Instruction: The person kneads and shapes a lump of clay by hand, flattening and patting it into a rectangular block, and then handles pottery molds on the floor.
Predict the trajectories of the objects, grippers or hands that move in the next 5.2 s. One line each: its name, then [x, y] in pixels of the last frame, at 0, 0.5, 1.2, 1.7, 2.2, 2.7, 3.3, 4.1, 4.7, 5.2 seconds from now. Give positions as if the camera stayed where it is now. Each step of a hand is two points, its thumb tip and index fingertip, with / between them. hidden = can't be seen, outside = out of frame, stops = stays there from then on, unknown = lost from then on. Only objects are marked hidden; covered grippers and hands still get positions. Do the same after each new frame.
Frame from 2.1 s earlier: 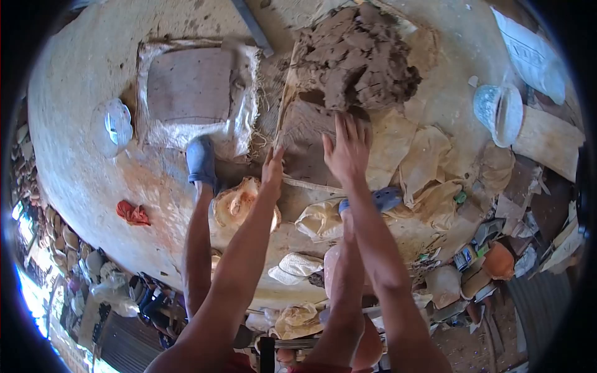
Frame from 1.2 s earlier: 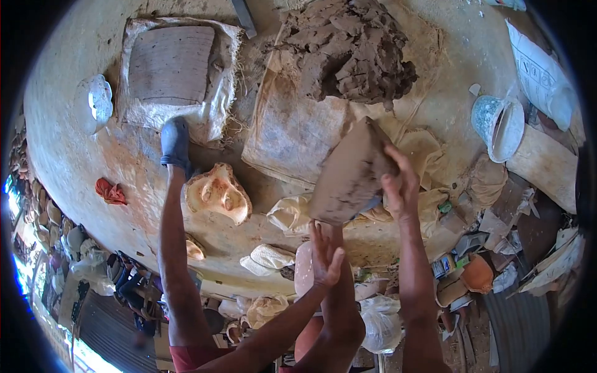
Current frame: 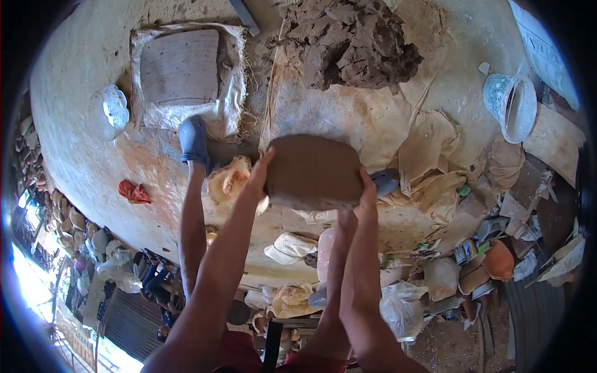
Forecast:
smooth rectangular clay block: [313, 172] [311, 174] [322, 147] [321, 132] [312, 190] [308, 231] [313, 163] [311, 215] [326, 133] [312, 186]
left hand: [273, 154]/[283, 158] [279, 151]/[283, 155] [269, 146]/[243, 122] [309, 87]/[290, 80] [262, 166]/[261, 164] [257, 225]/[253, 200] [280, 120]/[291, 133] [256, 203]/[236, 160] [317, 95]/[305, 84] [279, 181]/[257, 162]
right hand: [363, 171]/[351, 169] [350, 165]/[342, 167] [367, 178]/[385, 165] [357, 102]/[366, 104] [365, 184]/[357, 176] [366, 237]/[362, 219] [383, 164]/[362, 167] [361, 237]/[377, 214] [362, 106]/[370, 108] [362, 193]/[380, 190]

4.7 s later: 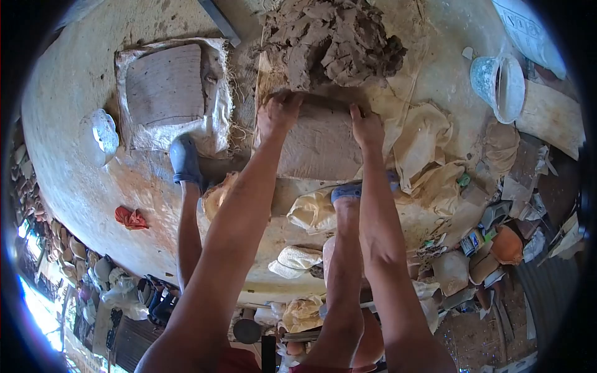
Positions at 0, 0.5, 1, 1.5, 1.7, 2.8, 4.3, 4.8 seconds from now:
smooth rectangular clay block: [318, 138] [309, 193] [306, 195] [309, 197] [306, 213] [311, 136] [301, 189] [300, 189]
left hand: [304, 100]/[291, 90] [275, 192]/[250, 174] [268, 184]/[249, 174] [263, 176]/[270, 178] [262, 205]/[256, 194] [295, 96]/[286, 86] [264, 183]/[244, 168] [260, 180]/[242, 166]
right hand: [352, 106]/[359, 107] [363, 195]/[381, 189] [349, 191]/[374, 181] [353, 189]/[348, 178] [355, 221]/[355, 199] [342, 109]/[350, 103] [391, 179]/[378, 169] [374, 171]/[366, 164]

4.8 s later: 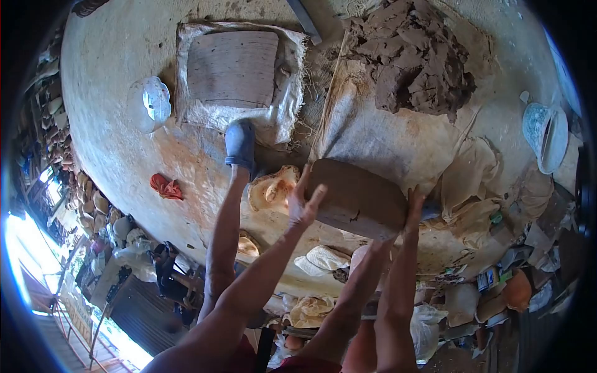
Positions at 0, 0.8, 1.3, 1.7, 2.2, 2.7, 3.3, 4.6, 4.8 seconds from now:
smooth rectangular clay block: [356, 198] [349, 231] [384, 147] [382, 150] [365, 201] [360, 201] stops
left hand: [323, 182]/[305, 164] [309, 209]/[300, 189] [337, 136]/[325, 106] [373, 102]/[367, 90] [332, 183]/[310, 163] [327, 190]/[311, 172] [325, 188]/[312, 172] [319, 158]/[320, 158] [320, 158]/[313, 154]
right hand: [423, 194]/[415, 184] [397, 246]/[404, 225] [432, 190]/[445, 182] [423, 130]/[427, 127] [412, 213]/[425, 210] [379, 206]/[397, 198] [360, 212]/[384, 195] [424, 197]/[406, 188] [418, 193]/[418, 188]

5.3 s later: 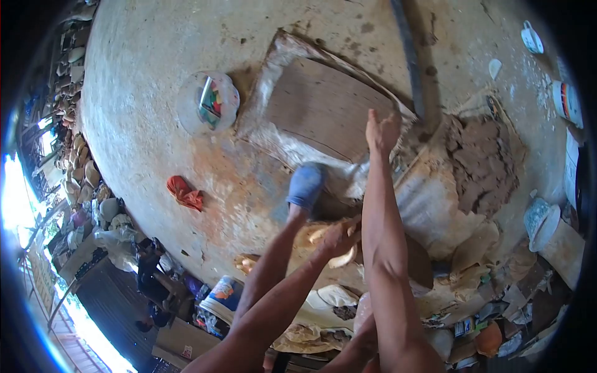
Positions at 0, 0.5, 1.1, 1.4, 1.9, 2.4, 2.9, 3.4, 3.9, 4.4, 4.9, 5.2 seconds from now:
smooth rectangular clay block: [415, 261] [415, 261] [415, 261] [415, 261] [415, 261] [415, 261] [415, 261] [415, 261] [398, 261] [365, 267] [296, 142] [305, 135]
flat clay slab: [326, 108] [326, 106] [304, 104] [302, 91] [297, 96] [242, 81] [559, 138] [492, 165] stops
left hand: [362, 233]/[358, 216] [330, 150]/[336, 158] [295, 139]/[314, 154] [254, 129]/[279, 140] [273, 109]/[287, 123] [241, 101]/[264, 93] [458, 172]/[391, 130] [445, 210]/[424, 197] [380, 239]/[370, 231] [333, 260]/[326, 221] [261, 132]/[259, 104] [271, 122]/[262, 99]
right hand: [371, 111]/[390, 113] [366, 105]/[389, 117] [315, 90]/[341, 105] [253, 85]/[284, 76] [294, 74]/[333, 65] [239, 45]/[250, 24] unknown

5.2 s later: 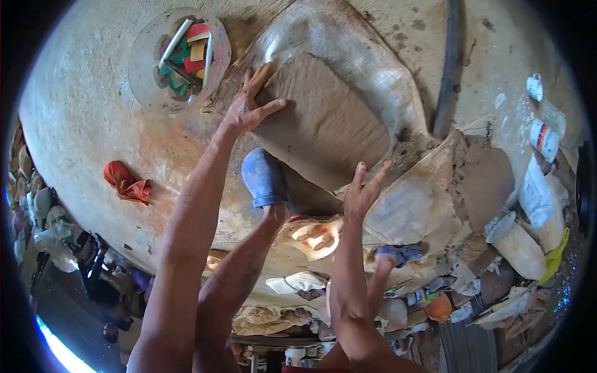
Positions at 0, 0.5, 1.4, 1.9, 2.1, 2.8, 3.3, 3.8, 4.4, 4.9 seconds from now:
smooth rectangular clay block: [320, 123] [330, 132] [354, 164] stops
flat clay slab: [485, 182] [485, 182] [485, 182] [489, 175] [486, 176] [482, 182] [487, 186] [478, 201] [486, 197] [490, 200]
rough lump of clay scraps: [462, 177] [462, 177] [462, 177] [462, 177] [462, 177] [449, 148] [466, 146] [478, 181] [480, 179] [474, 177]
small clay-stained scraper knife: hidden hidden [492, 136] [492, 136] [492, 136] [485, 127] [490, 74] stops
left hand: [286, 102]/[271, 65] [260, 83]/[272, 72] [491, 203]/[461, 186] [490, 190]/[473, 188] [489, 193]/[472, 188] [483, 195]/[463, 187] [486, 196]/[461, 194] [465, 209]/[446, 213] [462, 210]/[445, 212] [477, 209]/[459, 212]
right hand: [362, 161]/[391, 158] [273, 98]/[293, 62] [513, 183]/[522, 181] [511, 175]/[519, 167] [509, 177]/[517, 170] [486, 136]/[490, 125] [492, 141]/[489, 118] [463, 202]/[457, 179] [450, 210]/[445, 193] [466, 202]/[459, 190]

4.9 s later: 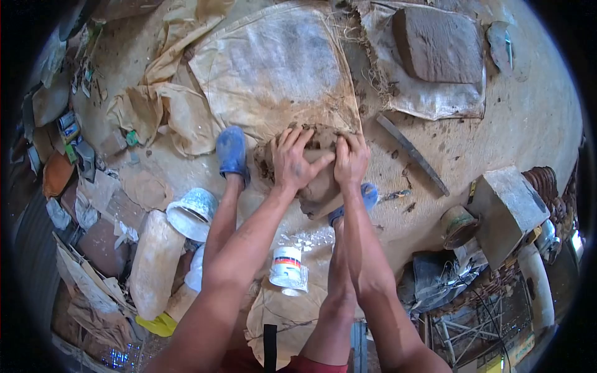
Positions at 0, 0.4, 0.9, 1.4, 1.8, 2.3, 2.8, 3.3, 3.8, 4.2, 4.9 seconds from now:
rough lump of clay scraps: [303, 163] [306, 195] [297, 199] [302, 201] [313, 225] [304, 184] [303, 174] [310, 233] [305, 185] [298, 151] [302, 206]
left hand: [330, 157]/[310, 132] [303, 243]/[294, 208] [265, 181]/[253, 178] [262, 165]/[270, 172] [273, 196]/[276, 199] [249, 171]/[251, 176] [259, 149]/[272, 164] [272, 220]/[273, 203] [248, 186]/[243, 163] [275, 102]/[263, 105] [265, 198]/[250, 188]
right hand: [338, 140]/[342, 133] [312, 230]/[324, 210] [340, 170]/[344, 164] [353, 176]/[345, 170] [365, 211]/[358, 203] [314, 208]/[353, 202] [335, 142]/[348, 145] [343, 234]/[365, 206] [314, 221]/[357, 191] [330, 120]/[354, 110] [333, 224]/[349, 210]

